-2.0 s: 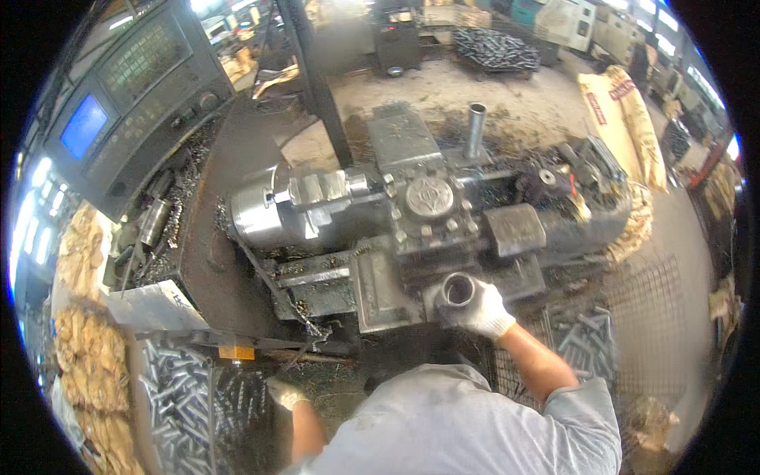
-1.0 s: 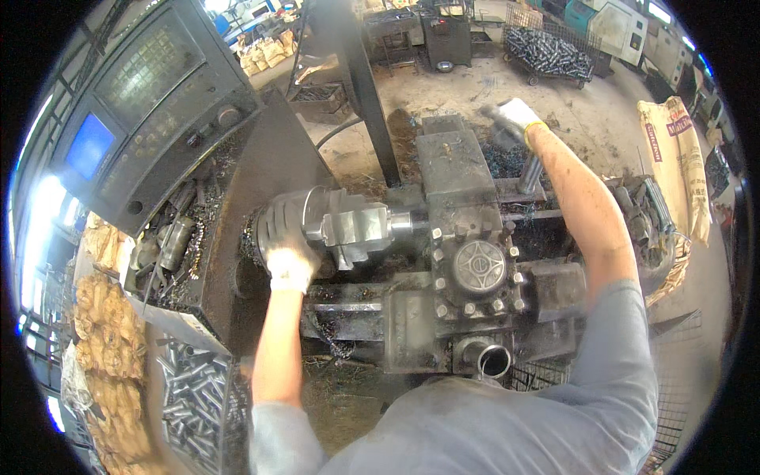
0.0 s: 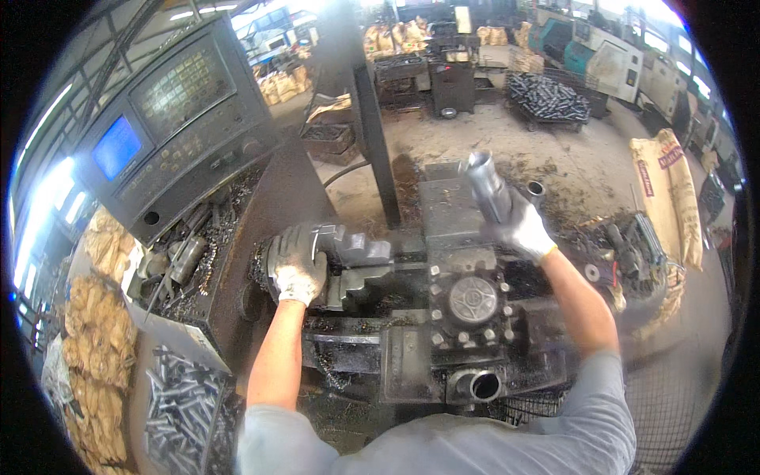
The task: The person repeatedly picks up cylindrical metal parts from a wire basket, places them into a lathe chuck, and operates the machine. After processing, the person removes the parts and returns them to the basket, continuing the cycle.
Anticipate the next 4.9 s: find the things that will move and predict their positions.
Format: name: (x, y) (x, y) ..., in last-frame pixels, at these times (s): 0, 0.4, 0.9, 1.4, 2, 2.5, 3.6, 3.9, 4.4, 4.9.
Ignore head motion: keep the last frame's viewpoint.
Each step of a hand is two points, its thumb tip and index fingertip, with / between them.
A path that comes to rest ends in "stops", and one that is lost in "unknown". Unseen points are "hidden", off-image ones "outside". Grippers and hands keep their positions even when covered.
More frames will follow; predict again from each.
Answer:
steel tube: (475, 385) (475, 385) (475, 385) (475, 385) (342, 395) (378, 357) (403, 251) (405, 249) (397, 263) (397, 263)
steel tube: (487, 188) (409, 362) (407, 383) hidden hidden hidden hidden hidden hidden hidden
metal half sleeve: hidden hidden (390, 388) (370, 399) (340, 393) hidden hidden hidden hidden hidden
metal half sleeve: hidden hidden hidden (412, 378) (411, 347) (393, 370) hidden hidden hidden hidden
left hand: (318, 257)/(305, 226) (384, 356)/(354, 296) (386, 367)/(396, 367) (359, 372)/(383, 374) (341, 365)/(359, 370) (385, 342)/(396, 338) (251, 403)/(263, 401) (255, 398)/(262, 402) (238, 311)/(222, 293) (272, 233)/(249, 203)
right hand: (483, 228)/(497, 195) (413, 374)/(441, 317) (415, 418)/(424, 402) (549, 424)/(576, 406) (413, 381)/(426, 370) (379, 398)/(395, 362) (422, 272)/(420, 258) (416, 261)/(407, 236) (418, 398)/(411, 384) (411, 422)/(406, 407)

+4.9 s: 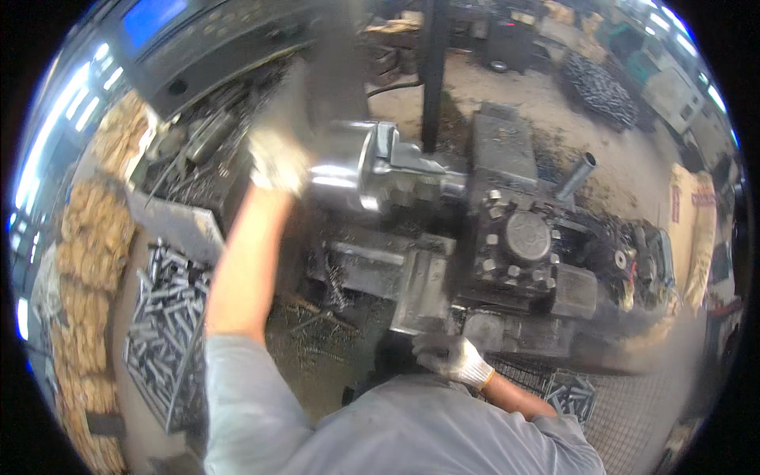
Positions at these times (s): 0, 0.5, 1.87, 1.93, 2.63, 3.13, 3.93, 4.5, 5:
left hand: (326, 113)/(307, 75) outside outside outside outside outside outside outside outside
right hand: (420, 360)/(417, 341) (355, 397)/(348, 388) outside outside outside outside unknown

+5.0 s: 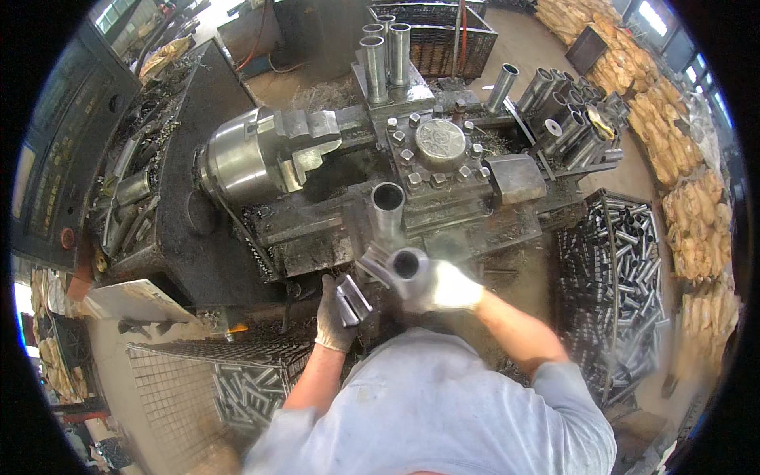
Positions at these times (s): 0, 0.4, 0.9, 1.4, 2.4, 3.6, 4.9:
steel tube: (407, 271) (464, 236) (458, 237) (458, 237) (458, 237) (458, 237) outside
steel tube: (386, 211) (385, 201) (311, 275) (318, 231) (347, 125) (350, 128) hidden
metal half sleeve: (351, 299) (333, 293) (307, 285) hidden hidden hidden hidden
metal half sleeve: (376, 264) (376, 264) (361, 253) (291, 171) hidden hidden hidden
left hand: (327, 273)/(351, 268) (397, 216)/(367, 184) (270, 255)/(307, 241) (317, 202)/(289, 199) (227, 352)/(242, 349) (99, 197)/(73, 182) (501, 448)/(503, 442)
right hand: (415, 300)/(412, 274) (454, 269)/(457, 250) (380, 267)/(378, 247) (379, 264)/(353, 190) (365, 143)/(360, 130) (525, 233)/(521, 214) outside

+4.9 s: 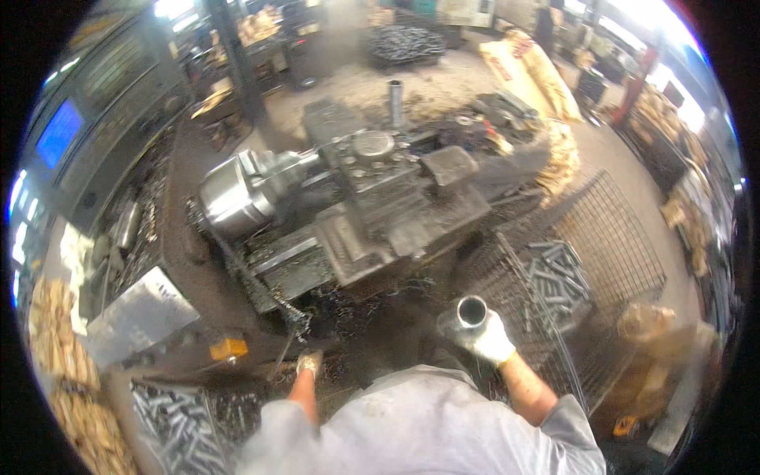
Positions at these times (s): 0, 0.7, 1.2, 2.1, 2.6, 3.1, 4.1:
steel tube: (309, 159) (309, 159) (309, 159) (309, 159) (315, 128) (323, 235) hidden
steel tube: (467, 317) (407, 199) (407, 199) (407, 199) (407, 199) (407, 199) (362, 238)
left hand: (318, 348)/(316, 350) (226, 379)/(220, 386) (311, 337)/(312, 336) (256, 234)/(221, 210) (250, 190)/(225, 155) (330, 233)/(339, 232) (312, 252)/(334, 250)
right hand: (445, 328)/(455, 317) (438, 210)/(426, 197) (313, 149)/(306, 137) (323, 171)/(319, 160) (346, 123)/(343, 117) (351, 271)/(351, 232) (370, 254)/(365, 229)

